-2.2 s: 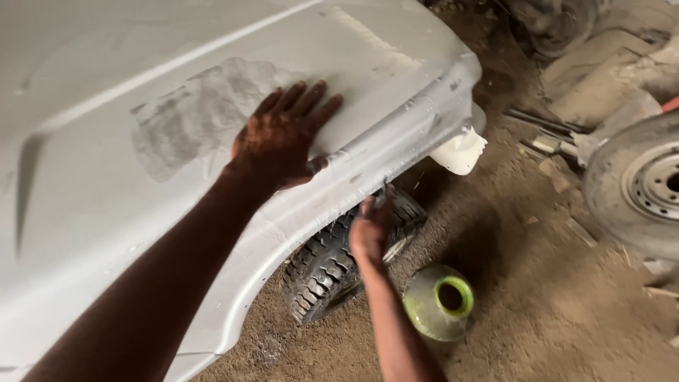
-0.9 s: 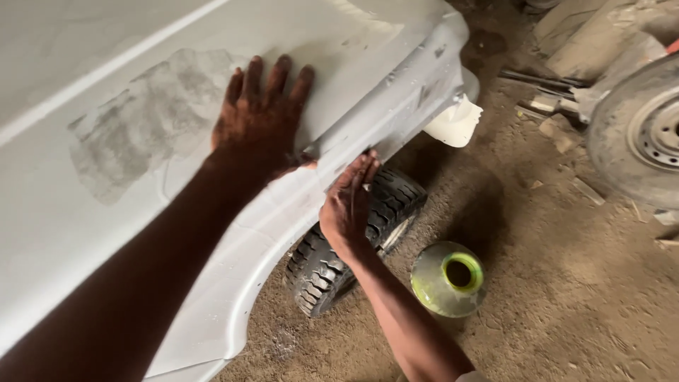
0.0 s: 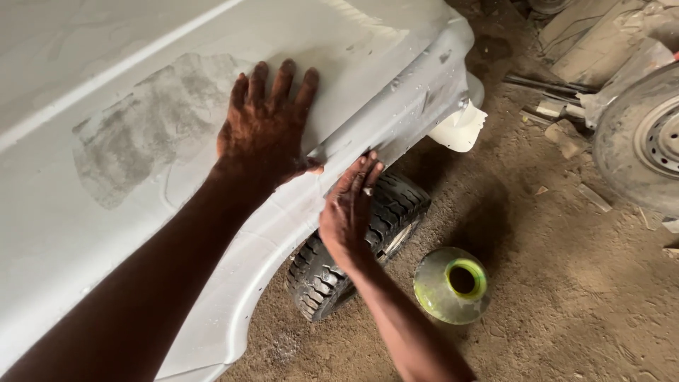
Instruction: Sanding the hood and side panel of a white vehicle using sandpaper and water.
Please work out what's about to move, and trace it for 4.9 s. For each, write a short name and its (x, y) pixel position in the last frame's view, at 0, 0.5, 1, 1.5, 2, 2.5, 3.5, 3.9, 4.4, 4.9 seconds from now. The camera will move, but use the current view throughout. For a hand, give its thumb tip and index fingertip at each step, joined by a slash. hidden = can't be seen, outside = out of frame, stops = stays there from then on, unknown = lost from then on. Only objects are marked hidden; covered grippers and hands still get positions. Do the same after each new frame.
gray sandpaper piece: (359, 170) (328, 199) (352, 177) (343, 217) (355, 194) (344, 229) (440, 156) (402, 68) (392, 77) (408, 52)
left hand: (317, 176)/(309, 73) (321, 176)/(314, 72) (321, 179)/(316, 74) (323, 177)/(315, 78) (326, 182)/(320, 79) (333, 145)/(319, 64) (428, 80)/(391, 36) (318, 111)/(245, 67) (303, 98)/(246, 81) (299, 95)/(243, 73)
right hand: (338, 201)/(357, 162) (329, 207)/(346, 175) (338, 194)/(365, 165) (328, 244)/(336, 196) (335, 221)/(362, 171) (352, 260)/(357, 231) (448, 146)/(445, 146) (400, 78)/(384, 43) (394, 83)/(380, 53) (393, 76)/(379, 54)

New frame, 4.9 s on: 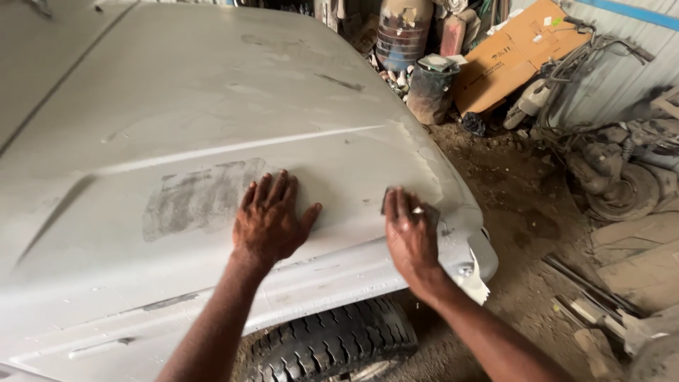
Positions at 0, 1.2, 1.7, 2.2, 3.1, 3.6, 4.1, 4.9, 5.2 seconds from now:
gray sandpaper piece: (410, 209) hidden hidden hidden (192, 328) (180, 317) (154, 331) (135, 330) (135, 336)
left hand: (317, 210)/(289, 180) (465, 191)/(439, 160) (162, 226)/(116, 218) (231, 297)/(172, 250) (81, 319)/(81, 245) (83, 318)/(86, 238) (80, 315)/(83, 235) (78, 301)/(79, 234) (76, 295)/(84, 231)

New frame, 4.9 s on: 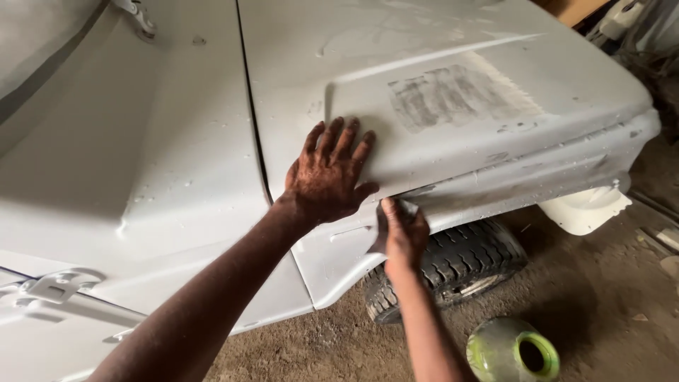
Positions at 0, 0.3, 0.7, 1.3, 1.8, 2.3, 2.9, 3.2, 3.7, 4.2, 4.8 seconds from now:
gray sandpaper piece: (388, 225) (377, 233) (458, 207) (449, 195) (458, 197) (455, 201) (459, 202) (440, 210) (484, 272) (438, 259) (388, 212)
left hand: (374, 191)/(367, 134) (378, 185)/(371, 132) (377, 187)/(366, 134) (376, 190)/(367, 134) (377, 193)/(369, 135) (378, 194)/(370, 137) (378, 196)/(372, 137) (381, 205)/(384, 165) (428, 225)/(451, 200) (407, 238)/(408, 244) (369, 167)/(369, 151)
right hand: (399, 195)/(403, 203) (387, 205)/(392, 206) (453, 218)/(460, 196) (422, 196)/(424, 188) (439, 198)/(435, 184) (443, 204)/(434, 188) (432, 201)/(428, 186) (424, 211)/(416, 197) (487, 267)/(489, 262) (467, 261)/(434, 245) (384, 232)/(409, 194)

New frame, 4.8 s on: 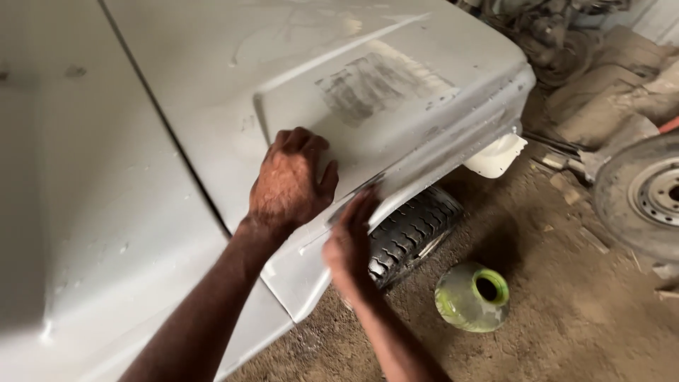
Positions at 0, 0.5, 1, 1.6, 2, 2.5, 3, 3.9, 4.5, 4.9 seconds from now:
gray sandpaper piece: (355, 205) (371, 192) (376, 184) (356, 194) (363, 185) (387, 172) (351, 207) (374, 196) (350, 210) (353, 213)
left hand: (331, 168)/(326, 151) (334, 188)/(317, 146) (339, 197)/(318, 143) (328, 197)/(324, 134) (342, 182)/(338, 122) (350, 171)/(342, 121) (352, 175)/(346, 123) (354, 185)/(347, 132) (353, 185)/(350, 131) (351, 184)/(344, 133)
right hand: (356, 225)/(372, 182) (355, 213)/(375, 175) (350, 193)/(382, 174) (334, 208)/(360, 175) (347, 203)/(370, 171) (363, 190)/(380, 161) (335, 214)/(358, 178) (362, 207)/(381, 175) (347, 209)/(370, 198) (347, 212)/(370, 181)

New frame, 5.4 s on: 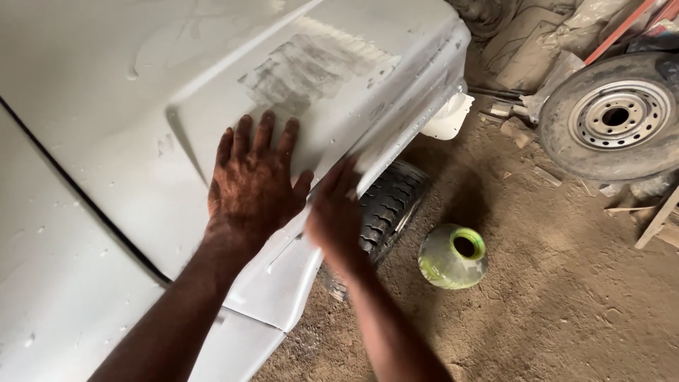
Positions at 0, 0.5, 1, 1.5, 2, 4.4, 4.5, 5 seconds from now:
gray sandpaper piece: (342, 178) (350, 171) (396, 244) (413, 185) (379, 165) hidden (517, 206) (509, 62)
left hand: (312, 176)/(291, 117) (313, 170)/(292, 123) (331, 222)/(336, 183) (335, 224)/(339, 189) (312, 223)/(315, 196) (429, 114)/(448, 76) (444, 105)/(463, 65) (473, 67)/(474, 32)
right hand: (323, 190)/(346, 154) (326, 194)/(353, 154) (402, 242)/(393, 230) (416, 178)/(411, 170) (365, 172)/(360, 161) (524, 224)/(520, 212) (518, 200)/(513, 189) (515, 50)/(502, 47)

